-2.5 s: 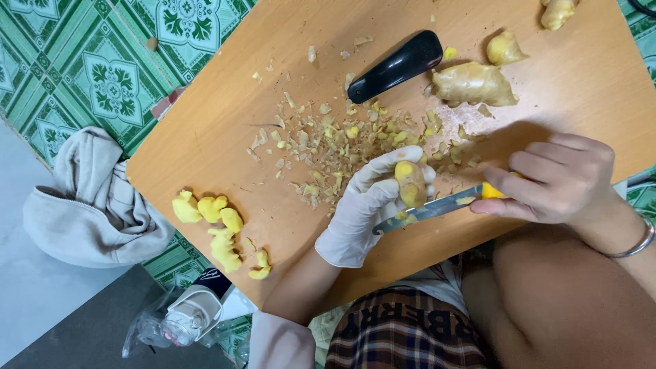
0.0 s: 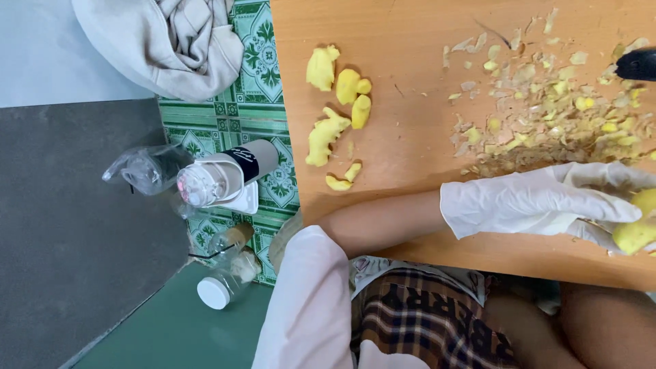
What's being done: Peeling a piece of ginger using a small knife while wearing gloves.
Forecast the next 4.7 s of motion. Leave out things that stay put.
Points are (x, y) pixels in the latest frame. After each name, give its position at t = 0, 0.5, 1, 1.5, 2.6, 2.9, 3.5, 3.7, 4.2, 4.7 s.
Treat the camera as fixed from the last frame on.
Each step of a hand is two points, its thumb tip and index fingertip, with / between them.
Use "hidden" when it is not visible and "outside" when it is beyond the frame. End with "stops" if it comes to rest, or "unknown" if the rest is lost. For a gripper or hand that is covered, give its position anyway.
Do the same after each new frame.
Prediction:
partly peeled ginger piece: (640, 223) (635, 213) (638, 195) (639, 191) (650, 194) (651, 192) outside outside stops
small yellow-handled knife: hidden hidden hidden (603, 251) (609, 231) (610, 242) (612, 232) (617, 232) (625, 232) (626, 232)
left hand: (605, 216)/(650, 191) (605, 211)/outside (616, 196)/outside (628, 192)/outside (637, 204)/outside (639, 188)/outside (644, 195)/outside (655, 193)/outside outside outside

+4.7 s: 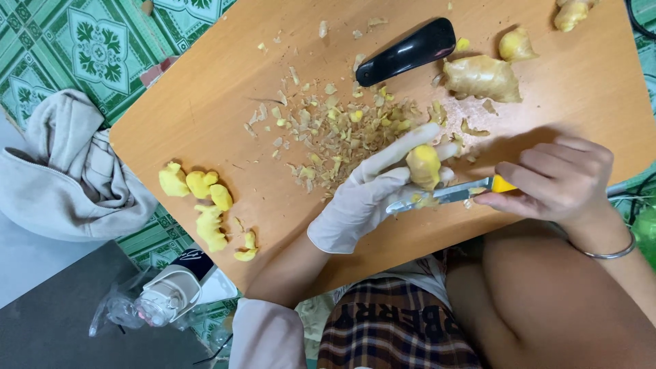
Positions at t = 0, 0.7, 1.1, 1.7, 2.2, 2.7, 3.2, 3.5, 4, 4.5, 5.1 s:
partly peeled ginger piece: (423, 166) (430, 171) (426, 165) (418, 162) (412, 158) (414, 161) (413, 168) (409, 166) (410, 173) (421, 163) (413, 155)
small yellow-handled knife: (466, 191) (469, 193) (471, 186) (464, 182) (463, 180) (462, 179) (461, 177) (459, 174) (473, 156) (504, 136) (471, 175)
left hand: (408, 177)/(431, 129) (420, 187)/(435, 138) (419, 189)/(433, 135) (440, 208)/(428, 126) (437, 204)/(416, 121) (437, 200)/(426, 131) (434, 196)/(428, 145) (433, 194)/(423, 147) (439, 198)/(395, 112) (443, 204)/(415, 115) (445, 216)/(396, 107)
right hand: (472, 185)/(504, 172) (477, 186)/(510, 172) (480, 183)/(506, 168) (473, 179)/(500, 167) (475, 174)/(500, 163) (472, 175)/(498, 164) (469, 173)/(498, 162) (469, 169)/(499, 161) (483, 155)/(511, 157) (514, 144)/(534, 141) (483, 171)/(509, 162)

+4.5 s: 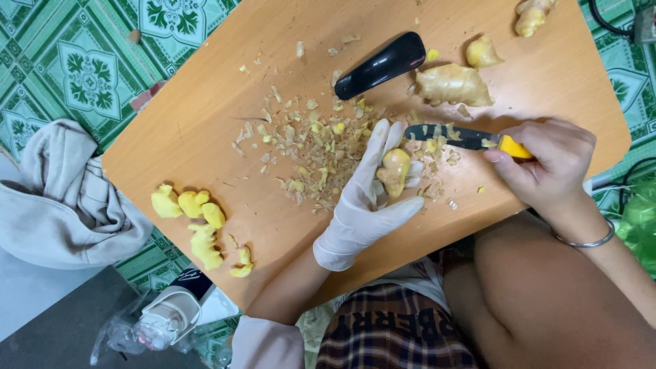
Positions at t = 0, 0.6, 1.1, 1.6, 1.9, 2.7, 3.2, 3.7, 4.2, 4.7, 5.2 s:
partly peeled ginger piece: (394, 171) (385, 165) (384, 165) (384, 166) (385, 168) (385, 171) (378, 172) (382, 182) (403, 182) (402, 169) (394, 163)
small yellow-handled knife: (475, 139) (447, 179) (445, 181) (445, 178) (443, 176) (442, 173) (436, 174) (445, 167) (492, 139) (481, 148) (452, 179)
left hand: (417, 210)/(385, 127) (419, 222)/(365, 120) (420, 220)/(369, 121) (417, 199)/(388, 136) (416, 196)/(391, 142) (413, 191)/(388, 149) (409, 193)/(386, 143) (410, 194)/(390, 146) (410, 206)/(419, 156) (421, 211)/(410, 129) (425, 220)/(393, 127)
right hand: (483, 147)/(503, 143) (458, 175)/(482, 164) (456, 176)/(482, 163) (452, 173)/(479, 163) (451, 171)/(479, 164) (449, 168)/(476, 163) (444, 171)/(469, 161) (455, 163)/(483, 161) (499, 146)/(513, 145) (488, 155)/(507, 148) (460, 174)/(485, 162)

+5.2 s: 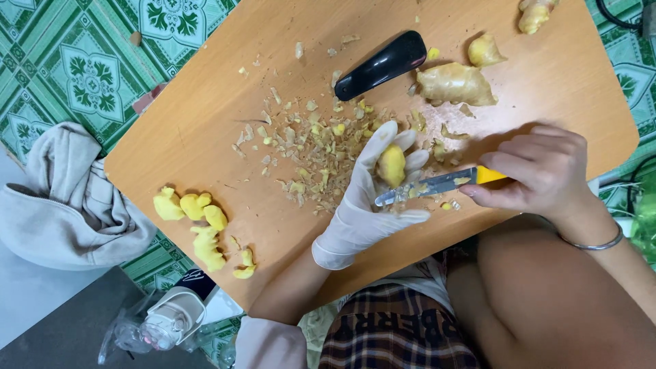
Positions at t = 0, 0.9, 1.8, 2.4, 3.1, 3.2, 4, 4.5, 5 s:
partly peeled ginger piece: (392, 165) (394, 171) (391, 173) (387, 175) (374, 176) (361, 192) (390, 186) (354, 189) (381, 171)
small yellow-handled knife: (452, 180) (452, 181) (453, 179) (454, 176) (467, 151) (477, 135) (471, 161) (500, 142) (467, 158)
left hand: (423, 223)/(391, 129) (419, 208)/(401, 141) (417, 203)/(398, 149) (412, 199)/(396, 152) (408, 199)/(370, 140) (396, 194)/(372, 164) (398, 166)/(427, 158) (381, 186)/(367, 163) (408, 203)/(383, 134)
right hand: (461, 175)/(486, 163) (459, 175)/(487, 165) (462, 169)/(487, 161) (462, 166)/(490, 159) (478, 150)/(508, 149) (490, 140)/(508, 137) (489, 153)/(514, 152) (518, 153)/(530, 148) (484, 167)/(493, 158)

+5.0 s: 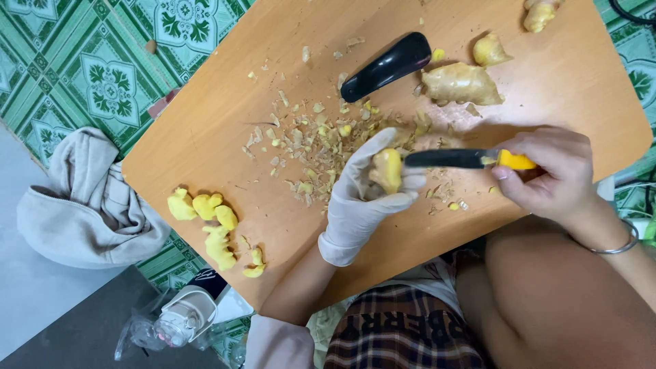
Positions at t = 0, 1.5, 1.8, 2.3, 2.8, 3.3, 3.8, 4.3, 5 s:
partly peeled ginger piece: (386, 170) (398, 162) (399, 164) (402, 166) (397, 166) (396, 167) (387, 166) (379, 166) (387, 161)
small yellow-handled knife: (475, 158) (461, 177) (461, 178) (462, 178) (462, 178) (461, 178) (453, 175) (446, 173) (462, 172)
left hand: (412, 202)/(389, 133) (423, 201)/(397, 133) (422, 202)/(399, 133) (424, 201)/(403, 139) (422, 200)/(400, 138) (420, 199)/(400, 141) (415, 195)/(384, 140) (409, 192)/(374, 145) (418, 193)/(387, 124)
right hand: (491, 166)/(501, 158) (471, 167)/(496, 159) (471, 169)/(496, 157) (470, 170)/(500, 156) (472, 168)/(499, 156) (467, 170)/(497, 157) (464, 167)/(485, 155) (458, 169)/(483, 156) (474, 162)/(502, 160)

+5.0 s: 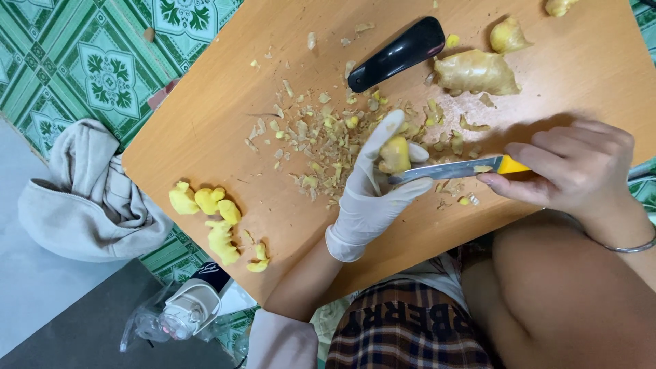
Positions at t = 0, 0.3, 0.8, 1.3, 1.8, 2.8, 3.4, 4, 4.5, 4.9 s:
partly peeled ginger piece: (395, 156) (400, 160) (398, 163) (392, 166) (395, 168) (412, 154) (403, 152) (402, 153) (403, 158) (409, 161)
small yellow-handled knife: (473, 167) (477, 170) (472, 167) (465, 167) (468, 167) (486, 144) (483, 145) (496, 155) (491, 168) (489, 167)
left hand: (427, 189)/(395, 117) (432, 195)/(407, 122) (430, 190)/(407, 133) (427, 191)/(397, 132) (429, 191)/(406, 146) (428, 186)/(393, 118) (424, 182)/(390, 117) (430, 185)/(394, 115) (434, 202)/(404, 123) (438, 197)/(411, 120)
right hand: (485, 157)/(515, 154) (488, 160)/(515, 151) (481, 157)/(513, 150) (475, 160)/(505, 155) (477, 160)/(505, 155) (493, 148)/(520, 136) (489, 149)/(520, 141) (508, 148)/(526, 145) (538, 127)/(543, 151) (539, 123)/(550, 152)

